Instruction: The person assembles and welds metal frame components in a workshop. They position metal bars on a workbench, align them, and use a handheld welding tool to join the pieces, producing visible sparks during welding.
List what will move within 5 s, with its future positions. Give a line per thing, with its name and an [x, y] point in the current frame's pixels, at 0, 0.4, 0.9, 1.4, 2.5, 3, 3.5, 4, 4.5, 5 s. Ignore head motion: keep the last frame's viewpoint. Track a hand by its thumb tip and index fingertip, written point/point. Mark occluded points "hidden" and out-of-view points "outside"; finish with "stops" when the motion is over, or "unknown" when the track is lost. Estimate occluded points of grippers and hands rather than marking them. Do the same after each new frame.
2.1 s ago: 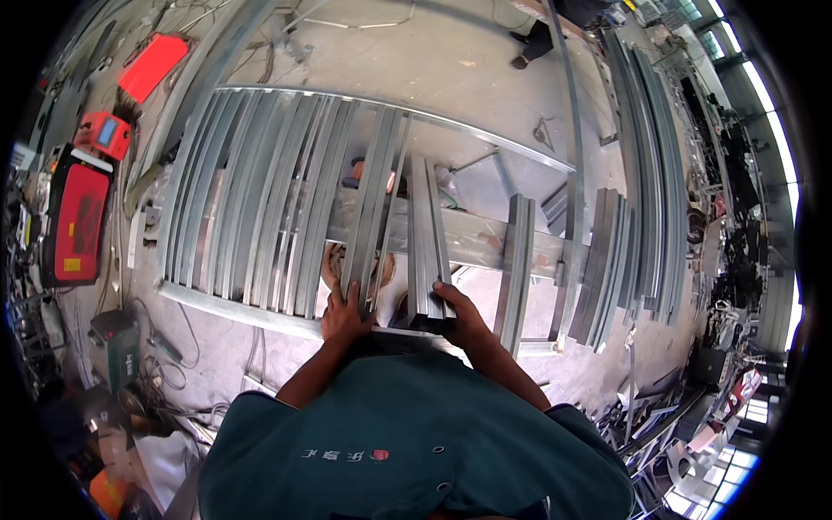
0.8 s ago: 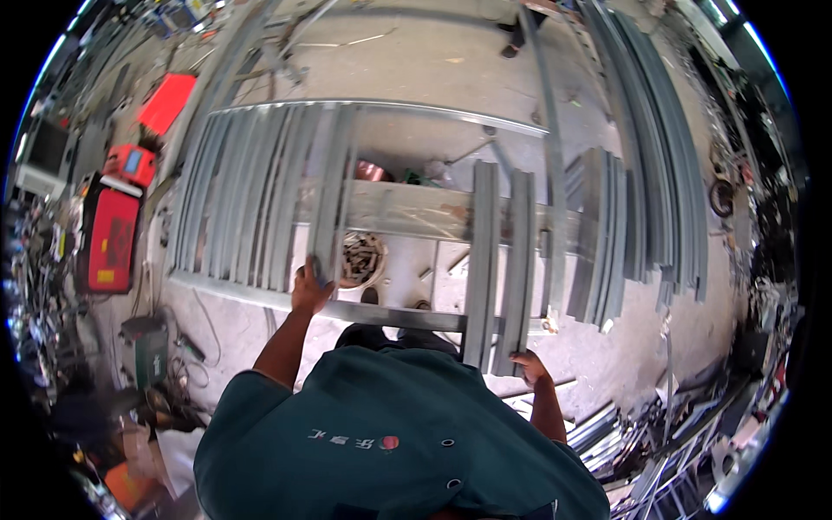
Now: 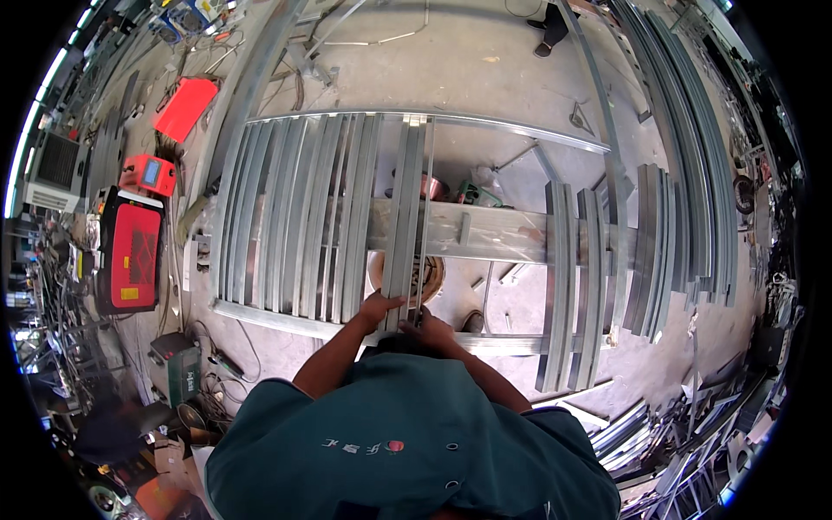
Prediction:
short galvanized steel channel bundle: [406, 214] [389, 232] [383, 246] [388, 252] [421, 290] [508, 266] [637, 273] [665, 246] [655, 249] [658, 252]
flat steel strip: [425, 218] [426, 217] [428, 238] [603, 287] [623, 265] [643, 276] [679, 355] [685, 344] [680, 283] [667, 256]
left hand: [405, 298]/[407, 292] [377, 290]/[386, 302] [355, 329]/[359, 335] [373, 331]/[376, 329] [385, 340]/[396, 337] [439, 376]/[436, 369] [589, 335]/[584, 325] [653, 292]/[645, 290] [643, 299]/[620, 301] [637, 311]/[625, 309]
right hand: [402, 327]/[424, 310] [405, 321]/[417, 307] [409, 306]/[410, 314] [585, 361]/[583, 355] [606, 332]/[603, 336] [626, 342]/[624, 346] [624, 417]/[617, 415] [645, 406]/[639, 408] [663, 347]/[658, 352] [661, 306]/[655, 312]

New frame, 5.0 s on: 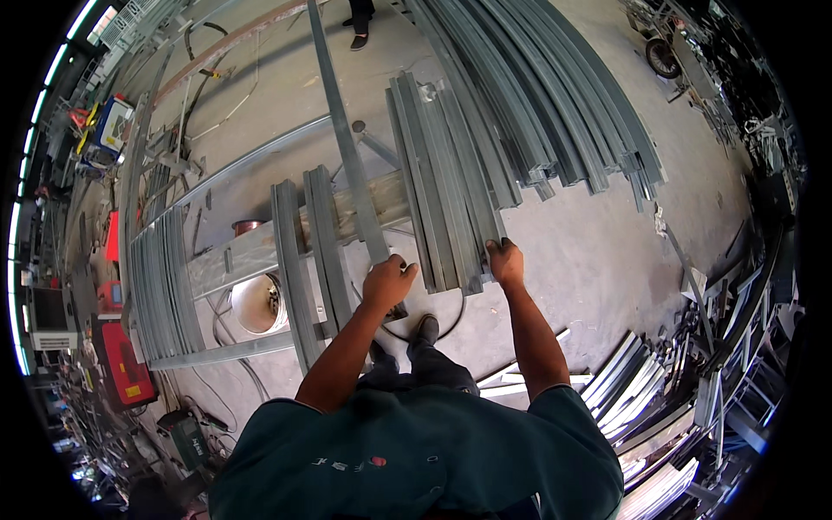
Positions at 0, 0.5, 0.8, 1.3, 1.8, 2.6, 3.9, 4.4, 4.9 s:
short galvanized steel channel bundle: [326, 250] [326, 250] [326, 250] [339, 259] [391, 212] [407, 217] hidden hidden hidden
short galvanized steel channel bundle: [294, 273] [294, 273] [294, 273] [294, 273] [294, 273] [294, 273] [349, 457] [419, 414] [435, 411]
left hand: [415, 268]/[400, 271] [340, 309]/[333, 304] [341, 312]/[313, 293] [358, 294]/[326, 267] [407, 235]/[381, 213] [374, 269]/[349, 242] [349, 457]/[352, 462] [417, 421]/[415, 421] [417, 418]/[421, 413]
right hand: [489, 241]/[495, 250] [494, 239]/[507, 251] [496, 252]/[508, 254] [498, 266]/[514, 253] [449, 318]/[445, 321] [461, 296]/[442, 298] [281, 310]/[276, 293] [271, 300]/[268, 288] [283, 302]/[277, 286]

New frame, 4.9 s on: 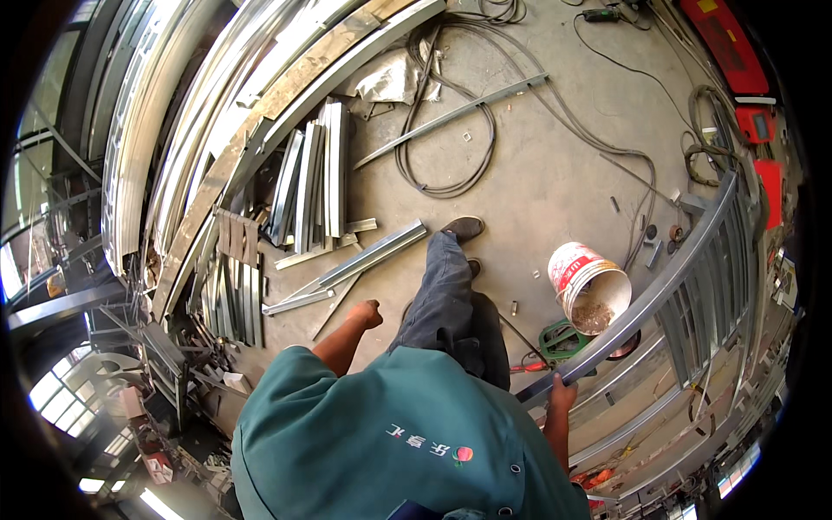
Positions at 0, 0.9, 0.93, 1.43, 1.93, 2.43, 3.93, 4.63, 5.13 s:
short galvanized steel channel bundle: hidden [654, 329] [652, 327] [603, 314] [584, 341] [580, 339] [418, 199] [353, 252] [353, 252]
flat steel strip: hidden hidden hidden [670, 331] [670, 331] [675, 333] [563, 240] [475, 269] [416, 339]
left hand: [376, 318]/[377, 306] [664, 312]/[676, 306] [665, 307]/[677, 303] [663, 281]/[669, 287] [660, 287]/[669, 290] [650, 299]/[668, 308] [600, 238]/[583, 237] [509, 242]/[502, 254] [446, 282]/[433, 301]
right hand: [557, 374]/[567, 375] [654, 322]/[645, 315] [653, 315]/[644, 308] [637, 305]/[631, 292] [631, 386]/[627, 367] [635, 392]/[630, 371] [445, 197]/[445, 194] [517, 138]/[521, 129] [490, 160]/[488, 156]

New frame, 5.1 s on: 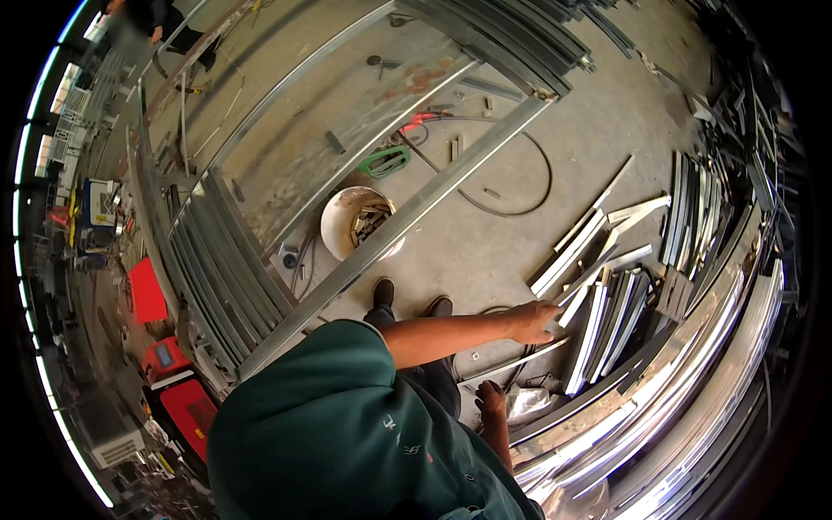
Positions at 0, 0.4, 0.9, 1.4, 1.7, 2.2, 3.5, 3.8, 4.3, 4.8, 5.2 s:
small metal spacer block: [334, 142] [334, 142] [367, 183] hidden hidden hidden hidden hidden hidden hidden hidden
small metal spacer block: [476, 53] [476, 53] [476, 53] [476, 53] [469, 58] [340, 203] hidden hidden hidden hidden hidden
short galvanized steel channel bundle: hidden hidden hidden hidden hidden hidden [291, 225] [294, 227] [326, 204] [565, 283] [596, 263]
flat steel strip: hidden hidden hidden hidden hidden hidden [232, 275] [222, 285] [257, 245] [343, 198] [334, 212]
left hand: [547, 338]/[556, 306] [363, 181]/[348, 161] [368, 201]/[369, 182] [348, 267]/[332, 261] [355, 275]/[344, 267] [301, 292]/[286, 284] [266, 319]/[268, 321] [266, 336]/[264, 337] [290, 318]/[284, 316] [349, 286]/[339, 277] [351, 302]/[335, 286]
right hand: [484, 383]/[481, 380] [491, 325]/[491, 318] [502, 175]/[503, 178] [502, 82]/[515, 83] [487, 63]/[486, 73] [354, 209]/[360, 211] [320, 268]/[326, 277] [324, 279]/[329, 280] [377, 309]/[396, 286] [542, 326]/[548, 332] [571, 297]/[576, 304]

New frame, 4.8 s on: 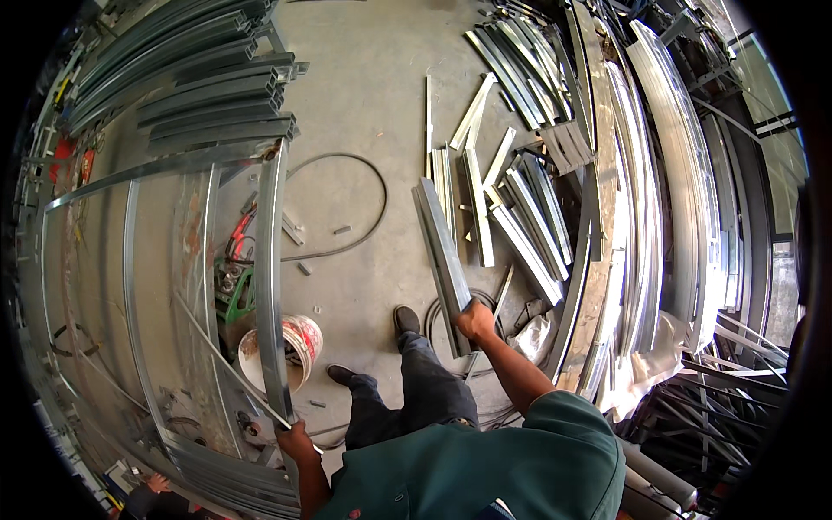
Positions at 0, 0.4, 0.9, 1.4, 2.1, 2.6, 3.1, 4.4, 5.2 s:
short galvanized steel channel bundle: [445, 264] [470, 205] hidden hidden hidden hidden hidden [473, 214] hidden
flat steel strip: [234, 370] [238, 385] [251, 358] [264, 388] [292, 380] [290, 368] [287, 372] [393, 283] [481, 199]
short galvanized steel channel bundle: [228, 473] [228, 473] [228, 473] [228, 464] [232, 449] [227, 460] [232, 499] [365, 278] [479, 205]
left hand: [297, 423]/[287, 421] [308, 434]/[290, 431] [330, 425]/[311, 427] [276, 466]/[267, 483] [281, 463]/[293, 463] [272, 475]/[285, 479] outside [361, 359]/[387, 352] [464, 253]/[454, 240]
right hand: [457, 317]/[470, 312] [472, 251]/[483, 250] [360, 308]/[357, 296] [275, 405]/[274, 407] [287, 379]/[289, 387] [290, 378]/[295, 374] [290, 383]/[292, 381] [391, 289]/[366, 295] [491, 231]/[491, 232]

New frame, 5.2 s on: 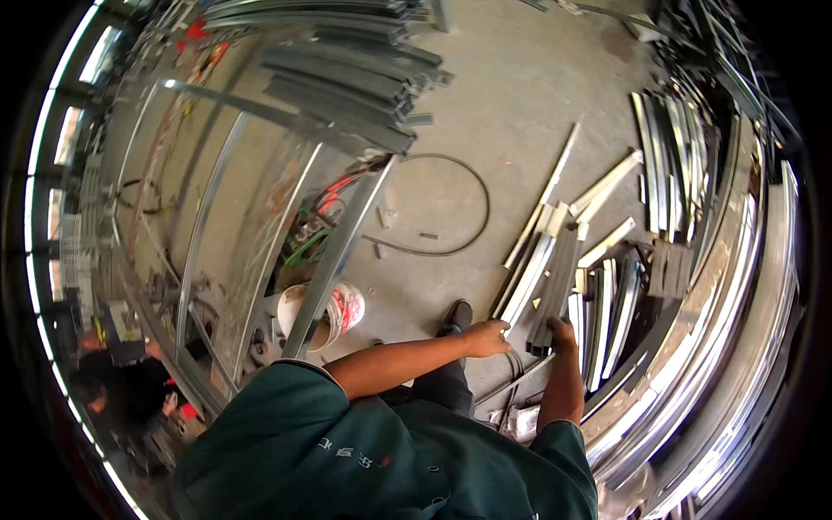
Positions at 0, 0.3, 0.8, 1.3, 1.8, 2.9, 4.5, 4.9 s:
short galvanized steel channel bundle: [556, 286] [510, 282] hidden hidden hidden hidden hidden hidden
flat steel strip: [218, 373] [218, 373] [226, 365] [217, 385] [237, 382] [242, 385] [301, 386] [297, 390]
left hand: [505, 347]/[505, 327] [364, 366]/[364, 354] [271, 405]/[252, 404] [258, 417]/[256, 414] [252, 427]/[238, 413] [261, 425]/[254, 428] [270, 429]/[261, 431] [270, 428]/[259, 432]
right hand: [551, 321]/[551, 321] [549, 339]/[554, 342] [493, 356]/[494, 352] [325, 336]/[334, 319] [227, 369]/[227, 362] [241, 378]/[242, 371] [310, 361]/[316, 351] [306, 362]/[310, 352]

